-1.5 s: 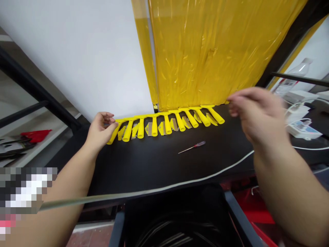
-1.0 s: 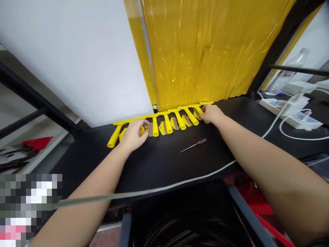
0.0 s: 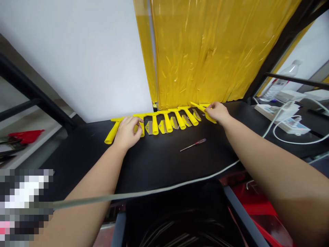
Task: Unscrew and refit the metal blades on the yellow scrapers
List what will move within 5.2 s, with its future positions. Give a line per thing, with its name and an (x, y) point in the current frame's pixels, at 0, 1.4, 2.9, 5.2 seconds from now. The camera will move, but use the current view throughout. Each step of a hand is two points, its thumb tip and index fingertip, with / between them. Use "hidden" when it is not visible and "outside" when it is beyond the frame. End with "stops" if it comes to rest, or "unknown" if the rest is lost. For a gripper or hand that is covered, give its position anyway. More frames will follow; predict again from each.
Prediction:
yellow scraper handle: (205, 111) (163, 130) (156, 144) (153, 148)
left hand: (139, 125)/(142, 124) (167, 125)/(165, 129) (165, 145)/(163, 141) (163, 146)/(161, 144)
right hand: (206, 111)/(208, 110) (167, 141)/(167, 139) (206, 117)/(201, 115) unknown

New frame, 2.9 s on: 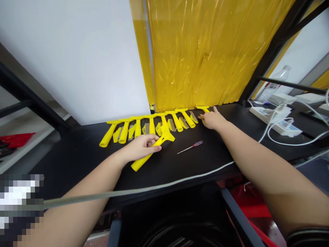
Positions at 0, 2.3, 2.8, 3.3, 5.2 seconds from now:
left hand: (162, 148)/(160, 144) (160, 150)/(158, 147) (161, 150)/(158, 148) (160, 150)/(159, 145) (155, 146)/(159, 142)

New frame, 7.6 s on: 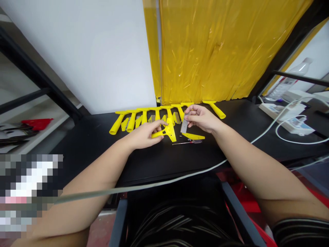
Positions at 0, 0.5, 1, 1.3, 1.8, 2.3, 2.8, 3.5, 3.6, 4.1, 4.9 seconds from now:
metal scraper blade: (185, 123) (179, 129) (178, 131) (178, 130) (179, 129) (177, 129) (176, 131) (172, 134) (172, 134) (173, 134) (175, 135)
yellow blade clamp plate: (194, 137) (194, 137) (194, 137) (194, 137) (194, 137) (194, 137) (194, 137) (199, 134) (198, 132) (186, 125) (174, 134)
left hand: (163, 137)/(167, 127) (164, 139)/(169, 127) (166, 139)/(172, 129) (166, 138)/(174, 131) (166, 136)/(176, 130) (165, 136)/(176, 130) (164, 137)/(174, 133) (162, 140)/(171, 136) stops
right hand: (183, 119)/(187, 114) (177, 127)/(180, 119) (175, 128)/(178, 121) (174, 127)/(179, 120) (196, 141)/(198, 138) unknown

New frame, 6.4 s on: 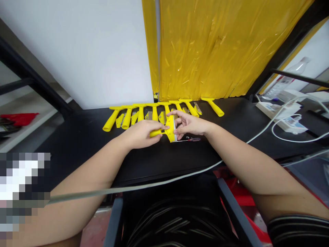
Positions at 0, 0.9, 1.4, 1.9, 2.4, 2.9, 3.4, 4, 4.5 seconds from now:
tiny silver screw: (180, 134) (180, 134) (180, 134) (180, 134) (180, 134) (180, 132) (172, 123) hidden hidden
right hand: (174, 134)/(167, 117) (172, 131)/(170, 123) (170, 132)/(172, 125) (188, 135)/(185, 134) (185, 137)/(182, 134) (184, 134)/(185, 131) (173, 124)/(181, 122) (177, 120)/(181, 117) (191, 140)/(190, 137)

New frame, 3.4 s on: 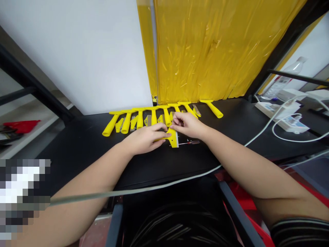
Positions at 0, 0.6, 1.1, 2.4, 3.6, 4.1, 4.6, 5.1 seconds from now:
yellow scraper handle: (155, 139) (155, 135) (154, 135) (155, 134) (155, 133) (147, 134) (149, 136) (151, 138)
metal scraper blade: (177, 137) (175, 130) (172, 129) (174, 129) (173, 124) (162, 109) (163, 110) (167, 115)
yellow blade clamp plate: (173, 137) (171, 132) (169, 131) (170, 129) (169, 125) (161, 112) (162, 114) (165, 118)
tiny silver screw: (187, 140) (187, 140) (188, 139) (170, 132) hidden hidden hidden hidden
left hand: (164, 140)/(170, 137) (163, 137)/(168, 136) (161, 137)/(165, 134) (162, 134)/(167, 131) (160, 132)/(169, 130) (157, 120)/(153, 116) (160, 123)/(156, 118) (166, 130)/(158, 121)
right hand: (172, 127)/(180, 124) (176, 123)/(179, 120) (191, 143)/(190, 139) (169, 134)/(175, 126) (180, 139)/(177, 138) (174, 125)/(175, 123) (171, 124)/(172, 122) (170, 127)/(176, 118)

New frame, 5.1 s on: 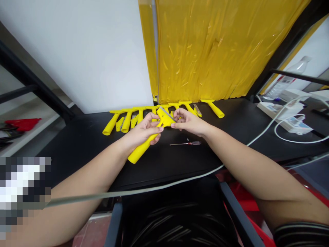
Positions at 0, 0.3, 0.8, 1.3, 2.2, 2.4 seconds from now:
metal scraper blade: (168, 114) (160, 114) (158, 113) (158, 110) (161, 112) (161, 112)
yellow blade clamp plate: (166, 117) (159, 118) (157, 116) (157, 114) (159, 116) (160, 116)
small red-handled screwdriver: (187, 143) (187, 143) (186, 131) (177, 120) stops
left hand: (166, 129)/(158, 120) (161, 125)/(152, 118) (159, 124)/(150, 116) (159, 123)/(150, 115) (161, 125)/(152, 117) (161, 126)/(152, 118)
right hand: (170, 127)/(176, 118) (186, 144)/(187, 137) (183, 130)/(185, 131) (179, 123)/(180, 122) (178, 119)/(181, 123) (177, 119)/(180, 120)

